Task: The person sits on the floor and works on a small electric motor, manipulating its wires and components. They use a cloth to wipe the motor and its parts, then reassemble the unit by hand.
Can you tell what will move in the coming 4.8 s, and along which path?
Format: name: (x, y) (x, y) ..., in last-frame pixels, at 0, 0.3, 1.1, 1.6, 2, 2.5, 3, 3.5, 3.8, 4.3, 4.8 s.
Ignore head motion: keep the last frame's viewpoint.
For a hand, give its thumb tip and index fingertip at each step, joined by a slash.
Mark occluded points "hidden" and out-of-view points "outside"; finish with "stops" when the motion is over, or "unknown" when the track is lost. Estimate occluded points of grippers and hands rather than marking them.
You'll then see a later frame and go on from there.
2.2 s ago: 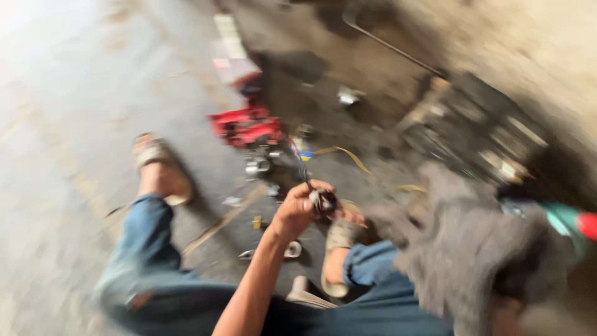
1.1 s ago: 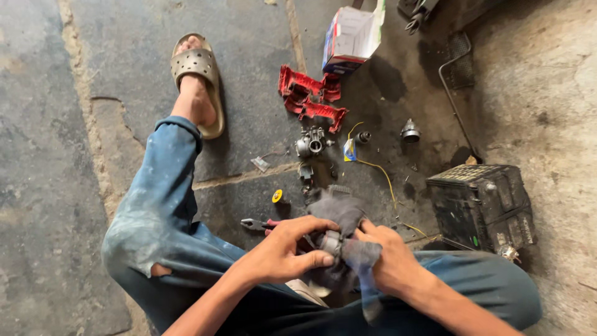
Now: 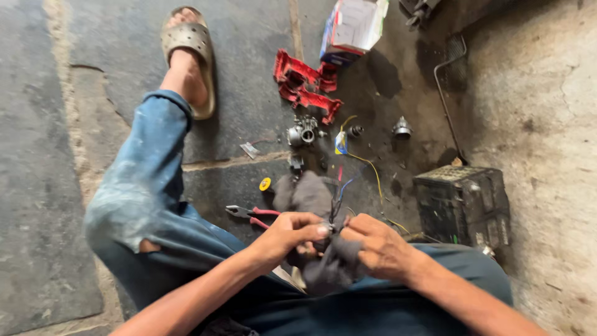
metal motor stator with colored wires: (324, 235) (325, 242) (324, 222) (324, 208) (294, 198) (304, 197) (353, 272) (365, 294) (349, 266) (340, 261) (332, 257)
gray cloth rag: (322, 233) (343, 261) (330, 195) (319, 251) (335, 235) (360, 209) (347, 236) (356, 237) (358, 228) (310, 208) (320, 224)
left hand: (327, 228)/(332, 231) (331, 259)/(330, 234) (300, 219)/(295, 224) (327, 224)/(328, 189) (305, 219)/(304, 183) (311, 215)/(306, 175) (350, 300)/(367, 251) (359, 313)/(377, 273) (348, 285)/(356, 244) (333, 276)/(331, 251) (331, 279)/(335, 247)
right hand: (351, 264)/(347, 251) (346, 275)/(338, 262) (327, 190)/(315, 193) (338, 221)/(319, 216) (367, 237)/(343, 211) (387, 235)/(382, 211) (363, 260)/(361, 243) (368, 244)/(378, 242) (389, 235)/(393, 235) (361, 274)/(349, 280) (347, 264)/(344, 286)

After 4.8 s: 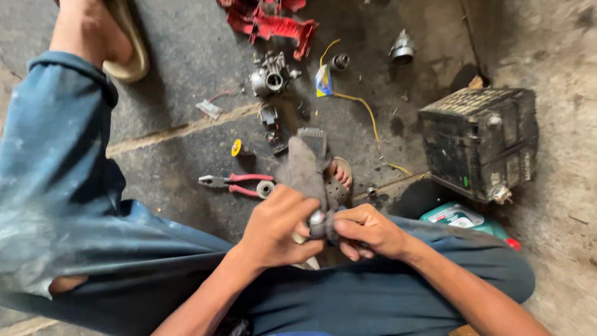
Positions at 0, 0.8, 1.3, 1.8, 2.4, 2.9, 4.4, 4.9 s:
metal motor stator with colored wires: (317, 224) (317, 211) (320, 221) (331, 225) (329, 224) (336, 227) (310, 231) (277, 250)
gray cloth rag: (306, 182) (355, 186) (318, 182) (326, 208) (303, 182) (314, 212) (295, 189) (297, 203)
left hand: (318, 246)/(319, 214) (322, 242)/(327, 192) (324, 249)/(335, 207) (333, 252)/(343, 201) (329, 251)/(338, 204) (320, 240)/(347, 210) (312, 257)/(322, 216) (292, 230)/(283, 252)
right hand: (338, 225)/(338, 244) (411, 203)/(401, 198) (353, 231)/(356, 219) (354, 216)/(354, 218) (338, 249)/(332, 234) (343, 237)/(332, 240) (316, 251)/(311, 249) (302, 259)/(308, 252)

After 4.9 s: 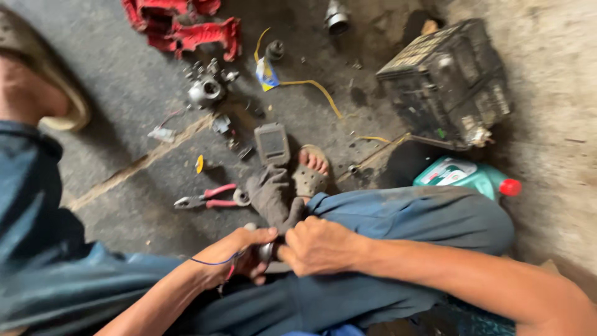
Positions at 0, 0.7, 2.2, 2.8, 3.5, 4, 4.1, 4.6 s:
metal motor stator with colored wires: (266, 252) (263, 269) (275, 235) (289, 257) (343, 279) (355, 279) (354, 279) (335, 274)
gray cloth rag: (275, 201) (268, 208) (314, 155) stops
left hand: (276, 228)/(275, 252) (263, 250)/(273, 277) (292, 263)/(272, 212) (313, 298)/(271, 240) (334, 279)/(307, 282) (340, 276)/(322, 282) (340, 275)/(322, 282) (333, 272)/(314, 272)
right hand: (294, 254)/(298, 246) (290, 273)/(290, 265) (319, 263)/(303, 233) (330, 259)/(323, 239) (399, 270)/(417, 257) (431, 270)/(457, 248) (429, 270)/(454, 248) (361, 272)/(367, 250)

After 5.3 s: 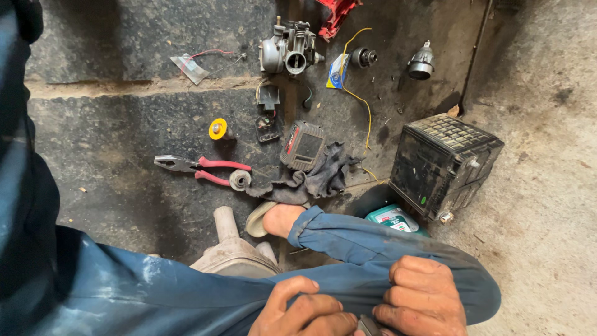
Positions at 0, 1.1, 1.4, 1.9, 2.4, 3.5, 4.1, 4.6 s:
metal motor stator with colored wires: (368, 328) (318, 219) (324, 217) (351, 260) (364, 273) (331, 274) (371, 293) (362, 308)
left hand: (349, 329)/(350, 322) (314, 224)/(310, 200) (312, 214)/(308, 204) (370, 257)/(376, 234) (377, 231)/(373, 228) (379, 305)/(373, 299) (339, 324)/(361, 294) (335, 296)/(360, 293)
right hand: (370, 333)/(378, 304) (373, 237)/(372, 212) (374, 232)/(366, 221) (357, 237)/(356, 239) (357, 246)/(352, 251) (386, 277)/(373, 264) (499, 225)/(471, 239) (506, 284)/(464, 299)

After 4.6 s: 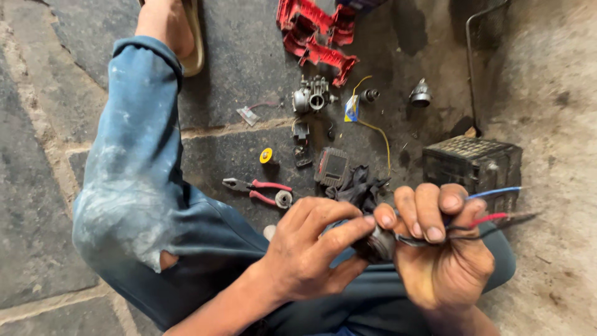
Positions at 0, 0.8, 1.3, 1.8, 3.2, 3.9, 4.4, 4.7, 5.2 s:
metal motor stator with colored wires: (375, 243) (243, 179) (295, 185) (293, 195) (312, 189) (368, 225) (377, 222) (381, 224) (388, 234)
motor rotor with yellow fan: (268, 158) (264, 153) (410, 139) (523, 194) (477, 216) (384, 230) (378, 221) (381, 224) (388, 233)
left hand: (359, 253)/(366, 219) (256, 213)/(226, 159) (306, 222)/(289, 159) (276, 202)/(299, 165) (302, 201)/(316, 160) (363, 252)/(370, 203) (370, 247)/(373, 199) (371, 248)/(382, 202) (383, 258)/(387, 210)
right hand: (482, 203)/(449, 217) (251, 154)/(239, 128) (410, 144)/(398, 118) (543, 215)/(527, 189) (489, 248)/(501, 218) (393, 261)/(414, 222) (394, 248)/(412, 209) (385, 244)/(399, 208) (392, 265)/(407, 218)

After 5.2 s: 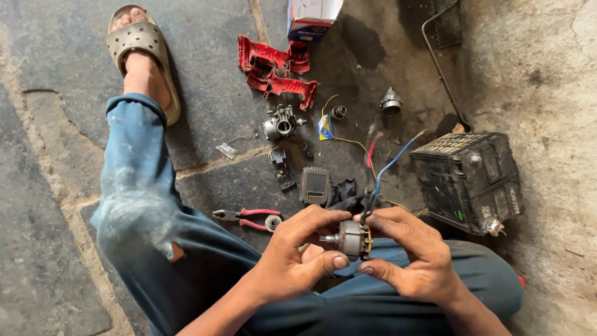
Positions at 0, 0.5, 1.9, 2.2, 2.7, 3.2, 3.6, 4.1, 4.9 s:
metal motor stator with colored wires: (352, 239) (363, 247) (225, 262) (300, 250) (298, 210) (294, 198) (315, 207) (330, 222) (345, 241)
motor rotor with yellow fan: (361, 240) (355, 251) (438, 245) (382, 266) (367, 243) (330, 227) (335, 224) (342, 224) (341, 243)
left hand: (347, 264)/(348, 215) (365, 274)/(357, 216) (261, 279)/(246, 229) (303, 287)/(297, 223) (279, 215)/(313, 193) (257, 200)/(316, 183) (279, 216)/(334, 185) (318, 249)/(341, 190) (346, 282)/(356, 214)
right hand: (363, 272)/(368, 220) (390, 260)/(365, 216) (420, 258)/(432, 216) (395, 292)/(399, 242) (368, 269)/(388, 224) (329, 247)/(357, 213) (326, 245)/(355, 210) (335, 245)/(364, 211) (355, 266)/(370, 216)

